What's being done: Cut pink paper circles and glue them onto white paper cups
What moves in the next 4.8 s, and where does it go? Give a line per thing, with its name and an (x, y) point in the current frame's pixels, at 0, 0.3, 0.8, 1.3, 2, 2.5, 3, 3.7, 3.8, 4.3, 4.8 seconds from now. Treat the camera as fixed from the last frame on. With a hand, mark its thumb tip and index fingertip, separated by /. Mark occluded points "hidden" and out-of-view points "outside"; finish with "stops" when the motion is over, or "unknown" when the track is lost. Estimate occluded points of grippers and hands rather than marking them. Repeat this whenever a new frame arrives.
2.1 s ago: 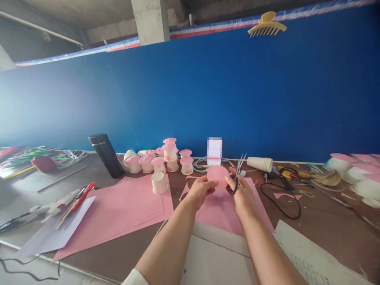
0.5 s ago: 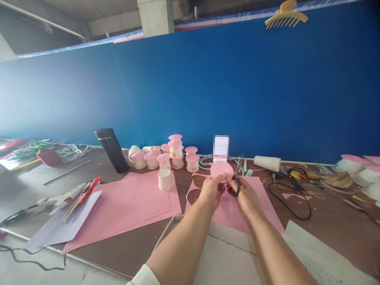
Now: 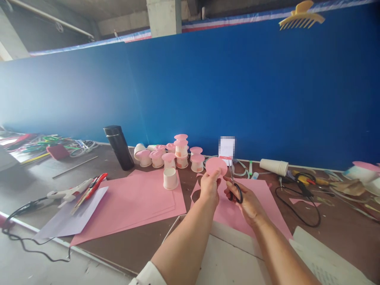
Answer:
right hand: (228, 182)/(223, 178) (225, 184)/(221, 179) (223, 185)/(219, 181) (223, 185)/(219, 181) (220, 189)/(218, 186) stops

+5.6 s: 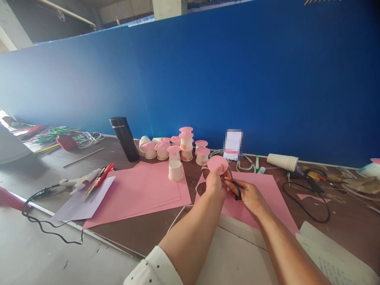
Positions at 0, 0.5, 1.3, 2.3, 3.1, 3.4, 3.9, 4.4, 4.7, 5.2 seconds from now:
pink paper circle: (217, 163) (221, 160) (222, 160) (222, 161) (222, 160) (231, 165) (238, 170) (245, 166) (241, 168) (227, 163)
black-handled scissors: (233, 181) (238, 179) (239, 179) (238, 179) (238, 178) (257, 172) (260, 173) (268, 173) (263, 173) (243, 175)
left hand: (221, 164)/(221, 167) (225, 162)/(223, 162) (227, 162)/(225, 163) (226, 162)/(225, 163) (227, 162)/(225, 162) (238, 169)/(234, 166) (242, 176)/(239, 172) (246, 180)/(242, 176) (246, 176)/(243, 172) (234, 165)/(229, 165)
right hand: (225, 183)/(223, 179) (232, 179)/(230, 186) (231, 178)/(228, 181) (230, 178)/(227, 177) (232, 177)/(230, 174) (244, 172)/(245, 166) (246, 174)/(248, 165) (252, 170)/(257, 163) (248, 171)/(252, 163) (237, 175)/(233, 170)

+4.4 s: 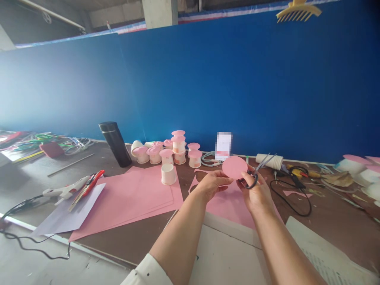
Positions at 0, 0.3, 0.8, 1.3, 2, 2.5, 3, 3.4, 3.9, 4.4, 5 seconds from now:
pink paper circle: (235, 167) (231, 168) (217, 165) (213, 162) stops
black-handled scissors: (255, 173) (251, 172) (233, 175) (230, 179) stops
left hand: (235, 180)/(232, 177) (235, 176)/(233, 173) (224, 166)/(220, 166) (219, 163)/(216, 162) stops
right hand: (241, 170)/(245, 163) (237, 171)/(241, 164) (227, 175)/(224, 171) (224, 179)/(220, 174) (223, 179)/(220, 173) stops

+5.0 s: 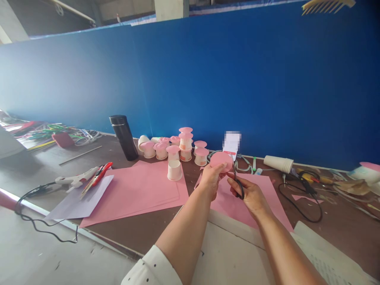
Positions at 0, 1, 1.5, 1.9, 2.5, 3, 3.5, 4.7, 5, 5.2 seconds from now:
black-handled scissors: (236, 179) (236, 179) (236, 179) (236, 179) (237, 179) (243, 176) (247, 175) (229, 182) stops
right hand: (228, 178)/(227, 174) (229, 178)/(227, 173) (229, 178)/(227, 174) (229, 177)/(226, 174) (229, 177)/(227, 173) (235, 174)/(233, 172) (237, 174)/(236, 170) (223, 182)/(221, 178) stops

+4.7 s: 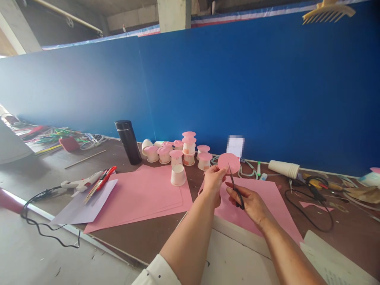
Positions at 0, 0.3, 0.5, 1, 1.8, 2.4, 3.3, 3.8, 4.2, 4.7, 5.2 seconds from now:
pink paper circle: (229, 163) (229, 164) (230, 164) (229, 164) (229, 164) (228, 165) (224, 163) (226, 162) (244, 176) (249, 182) (245, 180)
black-handled scissors: (234, 188) (234, 188) (235, 188) (234, 188) (234, 187) (234, 187) (233, 191) (243, 191) (237, 194) stops
left hand: (230, 167)/(225, 172) (231, 166)/(226, 172) (230, 166)/(226, 171) (230, 166)/(225, 172) (230, 167)/(225, 172) (228, 168)/(225, 172) (225, 166)/(220, 171) (226, 166)/(222, 169) (244, 179)/(236, 183) (247, 184)/(242, 187) (238, 181)/(236, 183)
right hand: (227, 188)/(226, 184) (227, 188)/(226, 183) (227, 188)/(226, 184) (227, 189)/(226, 183) (226, 189)/(227, 183) (226, 189)/(227, 184) (224, 195)/(225, 188) (237, 196)/(248, 200) (232, 197)/(242, 200) (231, 200)/(242, 203) (236, 203)/(242, 206)

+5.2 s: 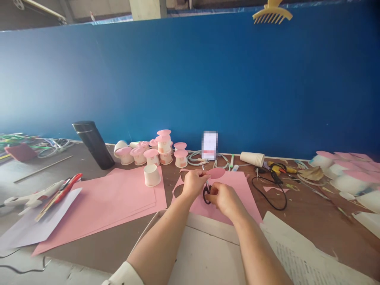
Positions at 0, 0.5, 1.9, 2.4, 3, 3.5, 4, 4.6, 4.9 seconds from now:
pink paper circle: (216, 173) (212, 172) (195, 175) (203, 172) (204, 177) (203, 181) (202, 184) (202, 184) (204, 188)
black-handled scissors: (207, 188) (201, 178) stops
white glue stick: (235, 168) (235, 168) (211, 179) (220, 177) (216, 179) (214, 180) (213, 180) (211, 182) (222, 183)
left hand: (210, 175)/(209, 177) (207, 177)/(206, 180) (193, 177)/(191, 174) (199, 178)/(197, 173) (195, 182)/(194, 174) (198, 186)/(202, 187) (198, 191)/(201, 190) (201, 186)/(202, 191) (200, 183)/(200, 189)
right hand: (208, 196)/(213, 197) (250, 164)/(247, 165) (209, 172)/(208, 175) (210, 174)/(216, 180) (207, 182)/(213, 186) (206, 185)/(209, 187) (206, 185)/(208, 190) (201, 183)/(209, 192) (216, 168)/(212, 178)

